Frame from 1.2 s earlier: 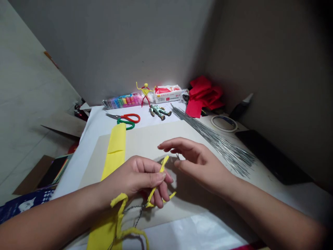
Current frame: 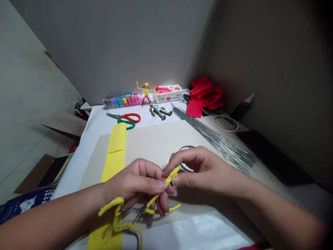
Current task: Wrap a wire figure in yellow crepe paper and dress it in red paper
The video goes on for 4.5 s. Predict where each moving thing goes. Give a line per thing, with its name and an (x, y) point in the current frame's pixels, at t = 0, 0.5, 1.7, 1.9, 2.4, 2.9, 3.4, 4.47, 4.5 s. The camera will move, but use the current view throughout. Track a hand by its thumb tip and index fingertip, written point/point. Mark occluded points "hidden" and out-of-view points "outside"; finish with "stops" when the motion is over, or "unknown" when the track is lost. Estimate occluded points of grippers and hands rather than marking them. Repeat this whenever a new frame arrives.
wire figure wrapped in yellow paper: (143, 209) (147, 207) (142, 199) (140, 194) (147, 138) (151, 145) (162, 159) (154, 157) (154, 156)
left hand: (166, 184)/(174, 193) (172, 194)/(169, 203) (168, 175)/(166, 187) (166, 171)/(167, 180) (148, 162)/(159, 155) (156, 154)/(157, 160) (164, 170)/(164, 180) (158, 162)/(157, 183) (158, 160)/(158, 182)
right hand: (172, 183)/(165, 177) (172, 195)/(171, 191) (174, 172)/(163, 171) (172, 166)/(168, 168) (180, 145)/(181, 154) (168, 157)/(164, 151) (166, 163)/(163, 168) (172, 168)/(162, 165) (172, 169)/(163, 165)

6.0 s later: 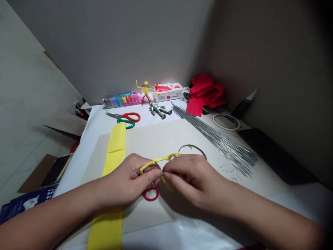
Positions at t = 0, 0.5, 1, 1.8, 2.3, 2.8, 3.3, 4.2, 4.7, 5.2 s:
wire figure wrapped in yellow paper: (158, 166) (153, 159) (152, 157) (144, 152) (150, 154) (143, 147) (142, 148) (120, 132) (84, 115) (79, 110)
left hand: (162, 171)/(149, 187) (158, 159)/(151, 178) (159, 158)/(154, 176) (156, 155)/(155, 166) (160, 154)/(163, 174) (153, 147)/(158, 162) (154, 152)/(155, 162) (134, 134)/(139, 144) (98, 109)/(108, 115) (88, 104)/(101, 108)
right hand: (170, 176)/(169, 187) (173, 168)/(167, 169) (172, 163)/(168, 159) (171, 156)/(166, 152) (167, 164)/(165, 162) (184, 143)/(177, 142) (172, 153)/(172, 156) (172, 151)/(167, 148) (129, 127)/(130, 125) (125, 114)/(128, 111)

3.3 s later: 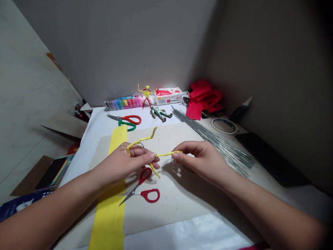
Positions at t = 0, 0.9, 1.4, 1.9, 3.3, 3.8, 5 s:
wire figure wrapped in yellow paper: (145, 150) (124, 134) (91, 117) (87, 112) (103, 134) (108, 137) (108, 138)
large scissors with red and green handles: (125, 121) (125, 121) (128, 119) (127, 117) (183, 159) (183, 163) (185, 164)
left hand: (157, 154)/(157, 164) (138, 136)/(142, 145) (104, 112)/(114, 117) (95, 107)/(107, 111) (119, 139)/(122, 146) (124, 140)/(127, 149) (126, 142)/(128, 150)
right hand: (174, 155)/(173, 158) (174, 153)/(169, 150) (131, 130)/(132, 127) (127, 116)/(129, 113) (192, 190)/(176, 170) (187, 195)/(176, 174) (183, 185)/(179, 178)

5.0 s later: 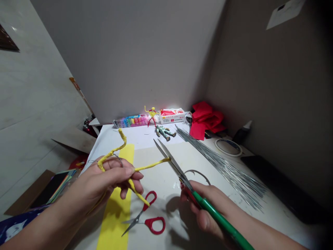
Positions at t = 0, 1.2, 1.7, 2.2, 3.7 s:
wire figure wrapped in yellow paper: (122, 165) (94, 153) (108, 155) (114, 158) (120, 162)
large scissors with red and green handles: (191, 190) hidden hidden (182, 200) (186, 198)
left hand: (137, 169)/(138, 177) (107, 147)/(117, 152) (122, 151)/(131, 153) (131, 153)/(137, 155) (133, 160)/(141, 163)

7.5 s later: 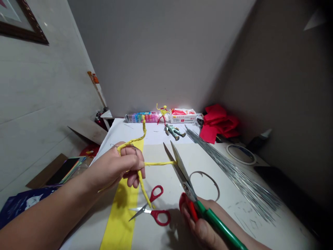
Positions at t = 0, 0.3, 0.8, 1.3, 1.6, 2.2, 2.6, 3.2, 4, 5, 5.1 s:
wire figure wrapped in yellow paper: (135, 154) (136, 155) (133, 157) (141, 162) (142, 164) (140, 162) (140, 157) (144, 160) (172, 165) (155, 156) (149, 153)
large scissors with red and green handles: (192, 197) (192, 197) (190, 197) (195, 196) (197, 195) (200, 181) (192, 171) (180, 155) (180, 155) (188, 151) (190, 142)
left hand: (141, 166)/(143, 175) (143, 168)/(144, 177) (142, 171)/(141, 181) (148, 175)/(148, 185) (149, 176)/(149, 186) (146, 174)/(145, 182) (148, 168)/(147, 177) (150, 174)/(149, 173) (173, 173)/(176, 169) (157, 162)/(160, 166) (149, 158)/(152, 164)
right hand: (195, 223)/(195, 229) (189, 218)/(192, 228) (218, 232)/(181, 218) (224, 239)/(178, 218) (203, 223)/(196, 224) (194, 198)/(199, 209) (204, 185)/(205, 185) (179, 146)/(171, 149) (181, 175)/(177, 181) (198, 164)/(194, 151) (201, 161)/(198, 149)

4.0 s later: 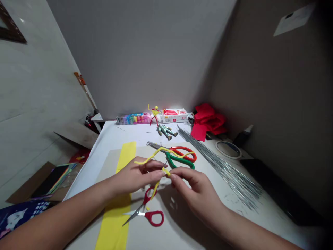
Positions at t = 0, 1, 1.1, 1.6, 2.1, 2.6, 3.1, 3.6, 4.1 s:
wire figure wrapped in yellow paper: (163, 165) (145, 158) (138, 155) (126, 146) (131, 162) (138, 181) (139, 181) (126, 155) (130, 149)
large scissors with red and green handles: (173, 153) (179, 150) (180, 141) (186, 170) (177, 181) (178, 176) (177, 176) (184, 170) (192, 160)
left hand: (163, 173)/(167, 169) (147, 164)/(150, 167) (138, 161)/(142, 166) (127, 150)/(132, 155) unknown
right hand: (171, 175)/(168, 181) (189, 162)/(185, 150) (191, 159)/(188, 148) (178, 187)/(178, 187) (175, 207)/(170, 193) (175, 201)/(175, 196) (167, 193)/(174, 197) (184, 184)/(178, 190) (190, 163)/(180, 173)

